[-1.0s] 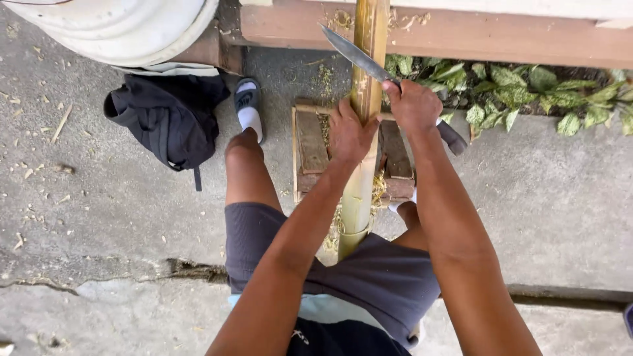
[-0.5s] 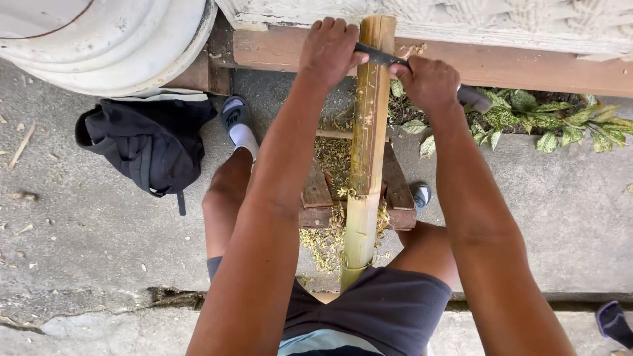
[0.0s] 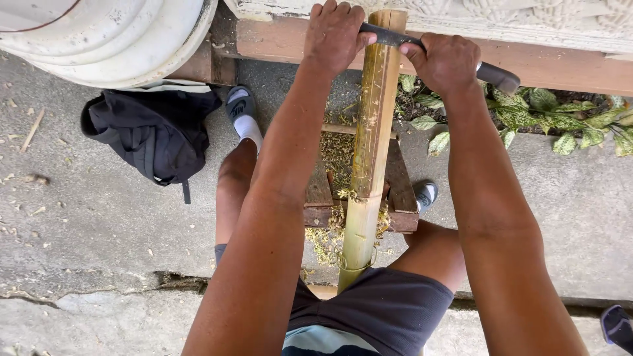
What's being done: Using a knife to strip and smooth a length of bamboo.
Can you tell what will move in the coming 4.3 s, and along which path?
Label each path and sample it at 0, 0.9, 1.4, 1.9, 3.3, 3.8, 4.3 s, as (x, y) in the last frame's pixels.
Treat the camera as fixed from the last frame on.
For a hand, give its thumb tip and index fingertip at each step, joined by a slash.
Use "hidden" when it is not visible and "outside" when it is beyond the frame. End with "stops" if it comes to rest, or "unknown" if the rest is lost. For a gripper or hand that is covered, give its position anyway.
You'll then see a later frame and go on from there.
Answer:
long knife with dark handle: (415, 44) (398, 110) (387, 160) (385, 188) hidden (394, 87) (390, 110)
left hand: (376, 38)/(356, 21) (359, 108)/(338, 96) (352, 159)/(334, 147) (350, 190)/(335, 174) unknown
right hand: (399, 46)/(425, 55) (381, 114)/(406, 126) (373, 163)/(398, 169) (371, 193)/(394, 196) unknown

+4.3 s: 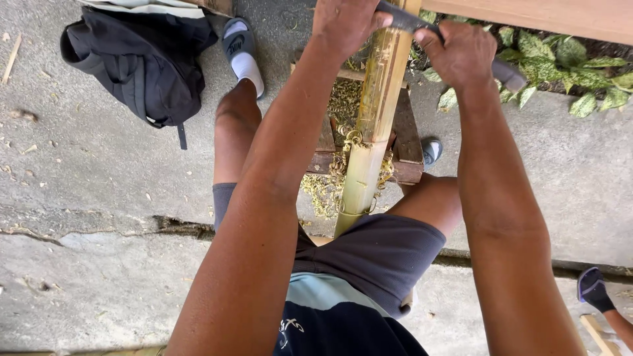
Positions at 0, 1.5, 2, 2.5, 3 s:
long knife with dark handle: (427, 29) (408, 158) (466, 203) (469, 207) (471, 192)
right hand: (415, 38)/(436, 54) (398, 167)/(419, 165) (456, 211)/(480, 210) (457, 212)/(483, 216) (459, 198)/(485, 203)

